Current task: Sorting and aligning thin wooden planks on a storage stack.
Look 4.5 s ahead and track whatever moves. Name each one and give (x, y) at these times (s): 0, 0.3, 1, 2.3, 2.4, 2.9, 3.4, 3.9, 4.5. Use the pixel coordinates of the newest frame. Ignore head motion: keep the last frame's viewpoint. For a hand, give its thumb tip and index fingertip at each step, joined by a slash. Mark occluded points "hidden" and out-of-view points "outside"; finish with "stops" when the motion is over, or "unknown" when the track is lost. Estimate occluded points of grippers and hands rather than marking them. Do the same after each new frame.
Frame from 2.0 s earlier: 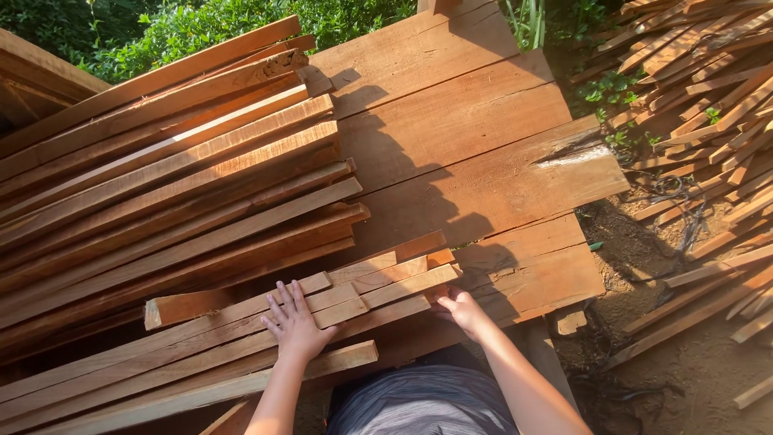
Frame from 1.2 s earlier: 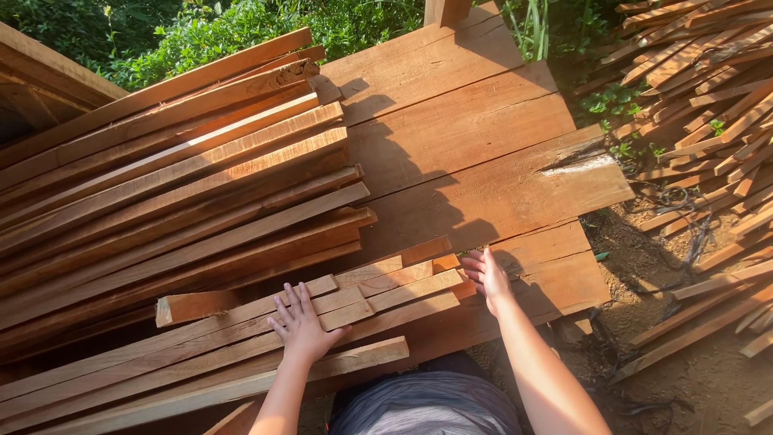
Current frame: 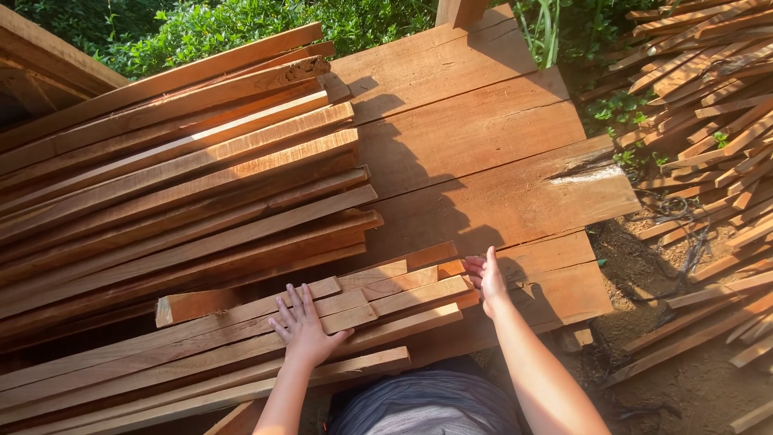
long light-orange wooden slat: (417, 296) (415, 295) (418, 297) (416, 294) (416, 295) (448, 285) (449, 284) (463, 282) (470, 275)
left hand: (351, 331)/(302, 287) (351, 330)/(301, 287) (349, 331)/(303, 286) (352, 329)/(301, 286) (350, 330)/(303, 286) (341, 333)/(303, 286) (344, 334)/(304, 287) (365, 333)/(328, 283) (380, 322)/(356, 269)
right hand: (494, 249)/(464, 260) (470, 255)/(467, 266) (468, 305)/(461, 297) (465, 252)/(464, 254) (463, 254)/(468, 251) (376, 303)/(379, 258) (396, 312)/(375, 262) (415, 302)/(395, 258) (460, 294)/(473, 229)

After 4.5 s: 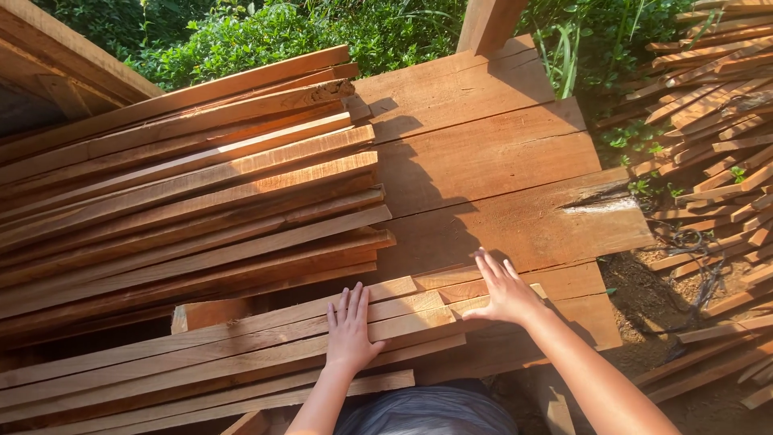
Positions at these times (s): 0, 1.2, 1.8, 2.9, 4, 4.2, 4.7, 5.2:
long light-orange wooden slat: (477, 307) (496, 282) (496, 282) (496, 282) (481, 323) (461, 325) (441, 326) (435, 325)
reddish-orange wooden slat: (447, 278) (430, 280) (430, 278) (439, 288) stops
left hand: (383, 343)/(362, 289) (374, 347)/(362, 291) (374, 348)/(362, 291) (369, 350)/(355, 299) (366, 347)/(353, 297) (367, 345)/(353, 296) stops
right hand: (464, 320)/(480, 255) (452, 243)/(441, 255) (461, 239)/(450, 243) (463, 265)/(449, 267) (499, 270)/(489, 277) (482, 270)/(475, 273) (471, 275)/(468, 273) (476, 270)/(473, 272)

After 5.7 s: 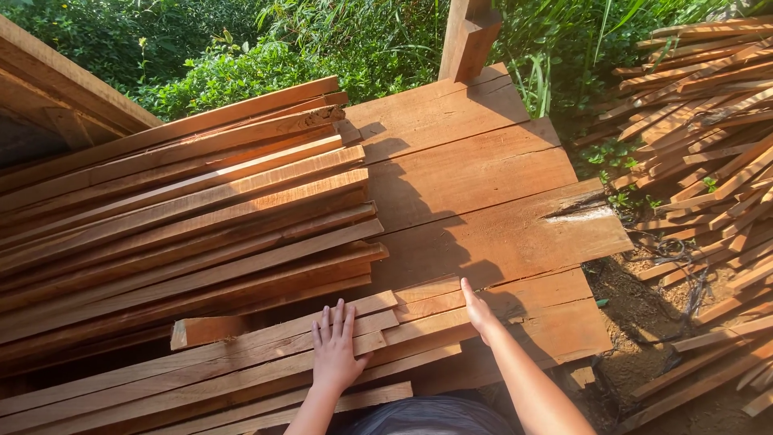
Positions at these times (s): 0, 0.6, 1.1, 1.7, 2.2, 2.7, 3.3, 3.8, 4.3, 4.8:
long pinkish-brown wooden slat: (199, 354) (203, 352) (220, 342) (242, 341) stops
long brown wooden slat: (202, 371) (202, 371) (202, 371) (202, 371) (202, 371) (202, 371) (202, 371) (202, 371) (233, 356) (243, 356)
right hand: (463, 281)/(465, 290) (400, 308)/(391, 285) (434, 293)/(425, 274) (463, 269)/(457, 263) (459, 261)/(442, 271) (458, 266)/(445, 275) (455, 263)/(455, 261) (391, 330)/(386, 300) (429, 316)/(432, 294) (479, 280)/(478, 262)

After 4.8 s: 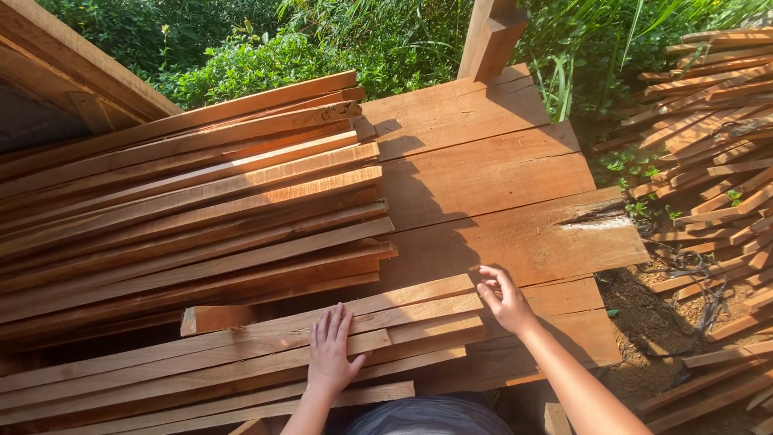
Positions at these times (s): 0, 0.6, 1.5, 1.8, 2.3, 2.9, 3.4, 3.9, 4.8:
long tan wooden slat: (198, 376) (198, 376) (203, 372) (215, 372) (240, 370) (247, 367) (243, 366) (244, 363) (237, 350)
left hand: (364, 355)/(347, 311) (363, 357)/(350, 316) (356, 353)/(350, 318) (353, 355)/(351, 319) (353, 355)/(352, 317) (351, 358)/(348, 317) (353, 354)/(352, 334) (366, 353)/(360, 330) (369, 349)/(361, 309)
right hand: (480, 287)/(480, 269) (465, 270)/(444, 275) (373, 346)/(373, 325) (374, 346)/(371, 324) (461, 327)/(459, 306) (485, 278)/(482, 266) (470, 307)/(479, 322) (480, 302)/(476, 312) (431, 287)/(435, 271)

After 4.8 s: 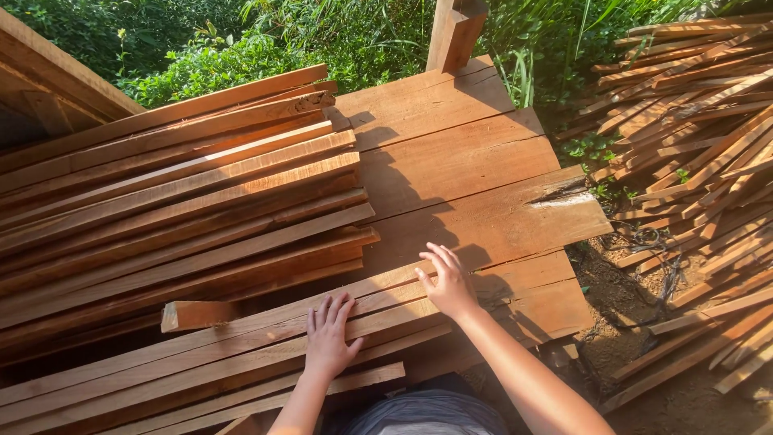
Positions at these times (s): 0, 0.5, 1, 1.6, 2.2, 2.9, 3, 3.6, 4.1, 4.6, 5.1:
thin pale wooden slat: (248, 407) (248, 407) (248, 407) (248, 407) (248, 407) outside outside outside outside outside (52, 432)
thin tapered wooden slat: (248, 391) (248, 391) (248, 391) (248, 391) (248, 391) outside outside (91, 432) (105, 422) hidden hidden
left hand: (360, 339)/(350, 299) (281, 345)/(274, 316) (219, 374)/(190, 345) (191, 392)/(171, 361) (105, 426)/(87, 389) outside/(76, 430) outside/(76, 429) outside/(87, 424) outside/(74, 420) outside/(71, 416) (79, 434)/(69, 412)
right hand: (418, 271)/(421, 256) (306, 357)/(311, 326) (312, 353)/(322, 318) (243, 354)/(243, 337) (138, 425)/(143, 380) outside/(147, 411) outside/(147, 411) (179, 425)/(156, 402) (181, 418)/(165, 394) (164, 413)/(148, 395) (186, 403)/(183, 380)

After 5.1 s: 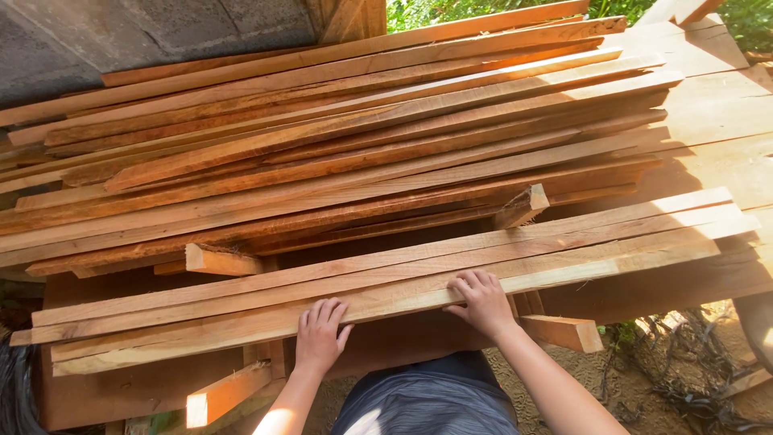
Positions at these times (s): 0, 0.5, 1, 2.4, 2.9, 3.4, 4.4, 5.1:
thin pale wooden slat: (386, 303) (382, 306) (382, 306) (414, 303) (444, 289) (473, 296) (450, 304) (437, 306)
left hand: (348, 326)/(343, 303) (353, 324)/(350, 301) (374, 323)/(363, 268) (460, 310)/(436, 257) (534, 268)/(501, 248) (565, 296)/(572, 245) (575, 293)/(572, 255) (575, 291)/(563, 260)
right hand: (448, 308)/(452, 284) (453, 306)/(445, 263) (453, 310)/(438, 252) (586, 281)/(598, 241) (667, 249)/(656, 255) (669, 261)/(648, 260) (645, 254)/(632, 267) (700, 251)/(653, 263)

